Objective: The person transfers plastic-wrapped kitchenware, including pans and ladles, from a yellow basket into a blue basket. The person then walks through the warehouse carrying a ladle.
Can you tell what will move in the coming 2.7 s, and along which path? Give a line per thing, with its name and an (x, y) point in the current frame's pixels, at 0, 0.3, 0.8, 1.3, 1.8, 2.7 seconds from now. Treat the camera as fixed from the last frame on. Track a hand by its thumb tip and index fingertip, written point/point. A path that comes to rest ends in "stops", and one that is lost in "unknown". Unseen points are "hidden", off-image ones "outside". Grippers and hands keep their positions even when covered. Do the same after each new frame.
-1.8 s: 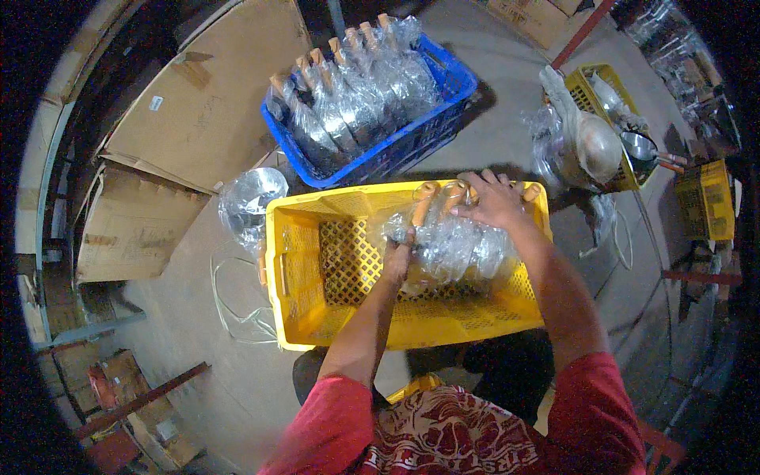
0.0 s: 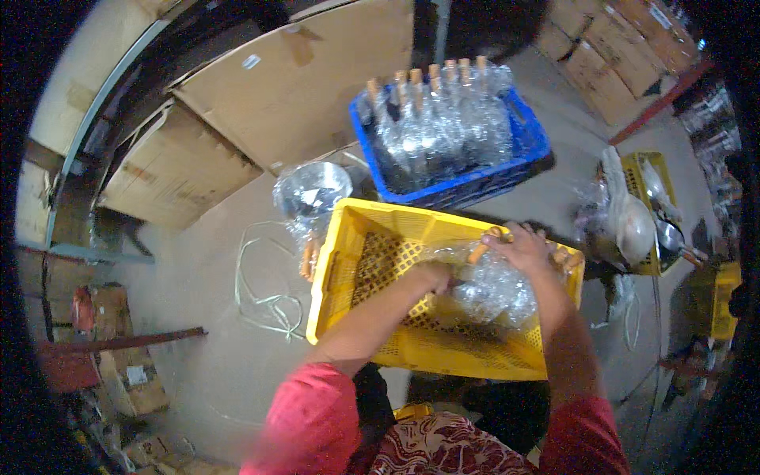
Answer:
left hand: (440, 292)/(438, 287) (318, 205)/(307, 209) (315, 238)/(308, 247) (278, 235)/(274, 236) (274, 242)/(279, 241) (326, 230)/(329, 235)

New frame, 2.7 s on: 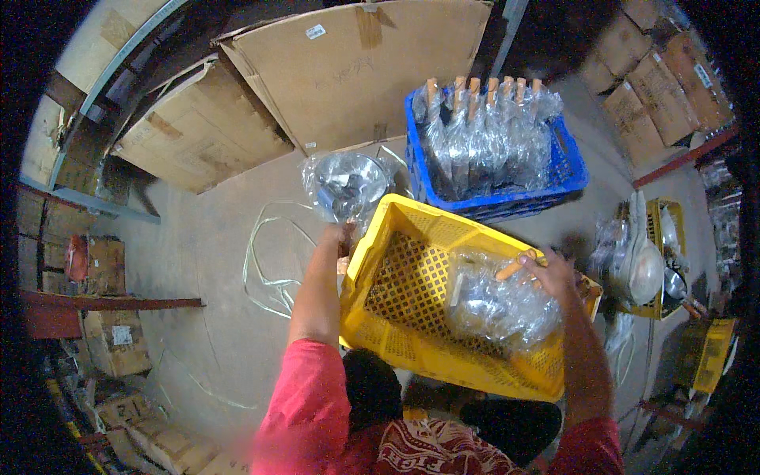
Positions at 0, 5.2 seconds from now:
plastic-wrapped steel pan with wooden handle: (349, 190) (609, 259)
left hand: (353, 221)/(355, 227) (449, 262)/(454, 240)
right hand: (522, 262)/(539, 255) (594, 301)/(580, 289)

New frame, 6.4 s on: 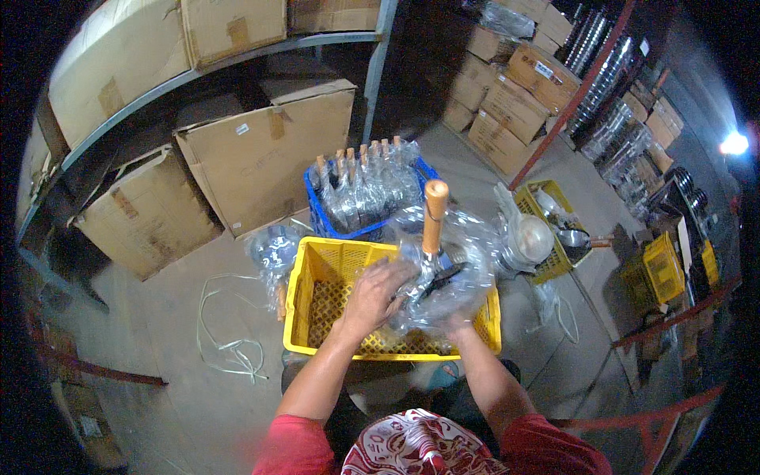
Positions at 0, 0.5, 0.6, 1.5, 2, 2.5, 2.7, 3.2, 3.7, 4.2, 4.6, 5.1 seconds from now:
plastic-wrapped steel pan with wooden handle: (442, 271) (424, 286) (415, 295) (401, 317) (392, 321) (375, 290) (377, 278) (352, 296) (346, 301) (348, 297) (359, 304) (358, 284)
left hand: (400, 289)/(406, 266) (362, 249)/(377, 261) (365, 252)/(380, 265) (393, 283)/(398, 289) (385, 310)/(395, 312) (340, 249)/(353, 254) (336, 235)/(346, 246) (326, 234)/(333, 237) (322, 232)/(330, 238) (321, 234)/(333, 242) (300, 240)/(315, 243) (218, 272)/(223, 249)
right hand: (442, 295)/(438, 294) (428, 314)/(426, 311) (419, 316)/(417, 312) (416, 285)/(404, 293) (384, 220)/(376, 220) (385, 230)/(393, 214) (388, 234)/(398, 218) (397, 277)/(402, 251) (415, 266)/(415, 247) (436, 249)/(445, 235) (373, 322)/(361, 331) (392, 311)/(383, 316)

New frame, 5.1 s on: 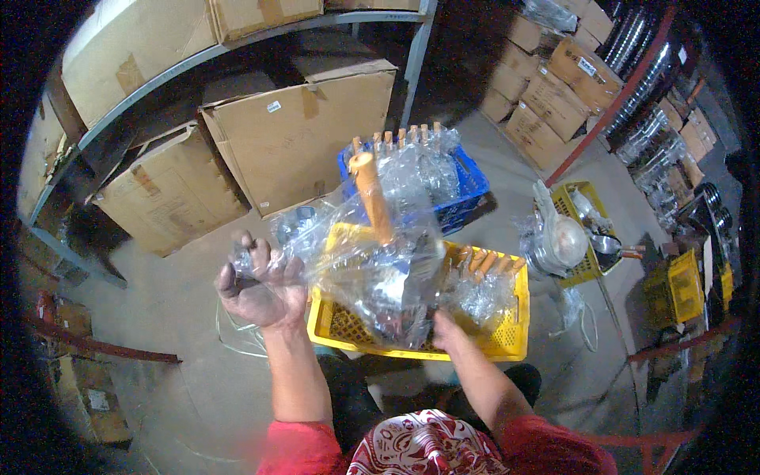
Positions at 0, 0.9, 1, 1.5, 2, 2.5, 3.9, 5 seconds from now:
plastic-wrapped steel pan with wooden handle: (392, 279) (504, 283) (488, 288) (437, 274) (440, 292) (421, 299) (417, 288) (413, 287)
left hand: (241, 265)/(248, 240) (385, 270)/(382, 266) (322, 267)/(350, 258) (408, 285)/(394, 255) (392, 240)/(393, 227) (418, 263)/(408, 243) (415, 286)/(406, 274) (412, 299)/(393, 293)
right hand: (422, 306)/(411, 310) (526, 278)/(528, 264) (506, 283)/(506, 271) (460, 297)/(458, 290) (493, 310)/(496, 283) (412, 231)/(414, 220) (427, 257)/(437, 235) (409, 287)/(406, 274)

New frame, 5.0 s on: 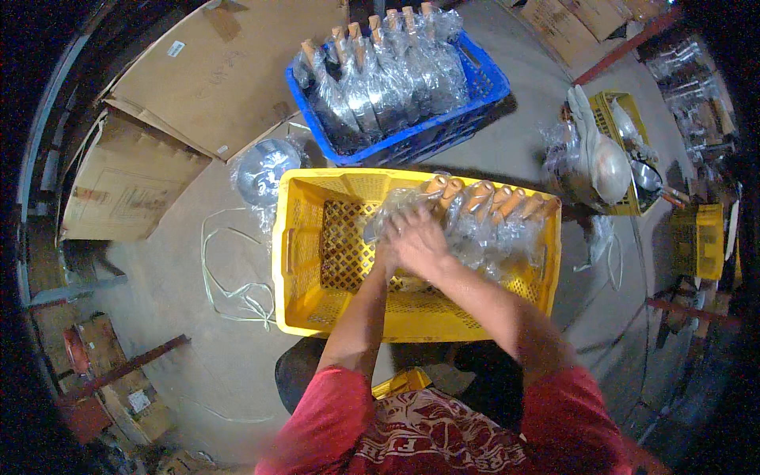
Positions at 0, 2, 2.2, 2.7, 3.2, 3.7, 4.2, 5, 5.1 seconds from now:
plastic-wrapped steel pan with wooden handle: (267, 175) (268, 177) (231, 171) (196, 209) (317, 266) (367, 240) (362, 224) (410, 237) (407, 227)
left hand: (412, 236)/(390, 225) (282, 235)/(278, 242) (256, 243)/(255, 249) (197, 302)/(199, 314) (255, 306)/(243, 299) (384, 209)/(376, 197) (367, 239)/(344, 206) (400, 231)/(375, 208) (392, 241)/(380, 227)
right hand: (401, 239)/(397, 218) (439, 188)/(451, 169) (436, 188)/(450, 177) (427, 188)/(441, 170) (426, 188)/(440, 172) (423, 190)/(439, 173) (422, 192)/(435, 173) (410, 192)/(432, 170) (410, 190)/(431, 169)

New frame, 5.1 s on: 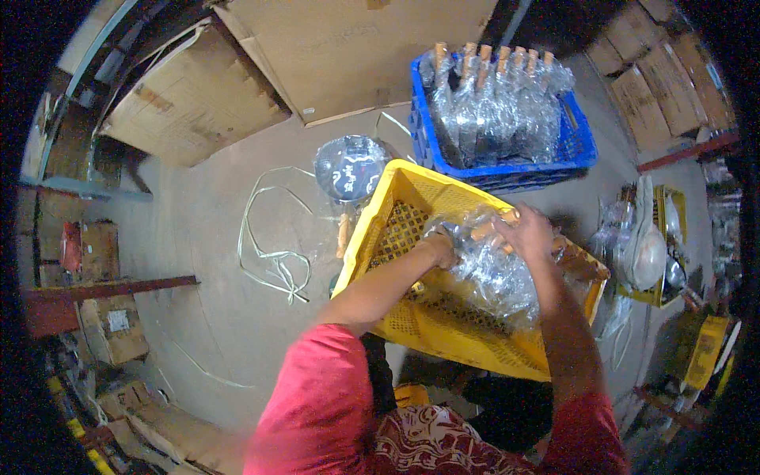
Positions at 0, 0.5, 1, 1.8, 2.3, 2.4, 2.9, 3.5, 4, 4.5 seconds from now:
plastic-wrapped steel pan with wooden handle: (469, 252) (454, 255) (454, 255) (454, 255) (454, 255) (454, 255) (454, 255) hidden hidden hidden
plastic-wrapped steel pan with wooden handle: (351, 171) (352, 173) (340, 177) (421, 255) (433, 243) (431, 247) (408, 234) (435, 245) (443, 246) (443, 246)
blue plastic basket of wrapped pans: (501, 123) (501, 123) (501, 123) (501, 123) (501, 123) (501, 123) (501, 123) (501, 123) (501, 123) (484, 130)
left hand: (452, 260)/(444, 243) (353, 228)/(314, 217) (339, 246)/(338, 248) (312, 310)/(299, 274) (412, 251)/(409, 241) (448, 229)/(435, 219) (405, 230)/(399, 223) (439, 239)/(431, 215) (454, 162)/(447, 143) (398, 136)/(387, 135)
right hand: (496, 220)/(517, 208) (500, 221)/(520, 207) (501, 225)/(519, 214) (492, 223)/(515, 210) (490, 221)/(512, 212) (492, 221)/(513, 211) (491, 224)/(512, 212) (474, 218)/(498, 202) (474, 218)/(491, 197) (482, 227)/(499, 209)

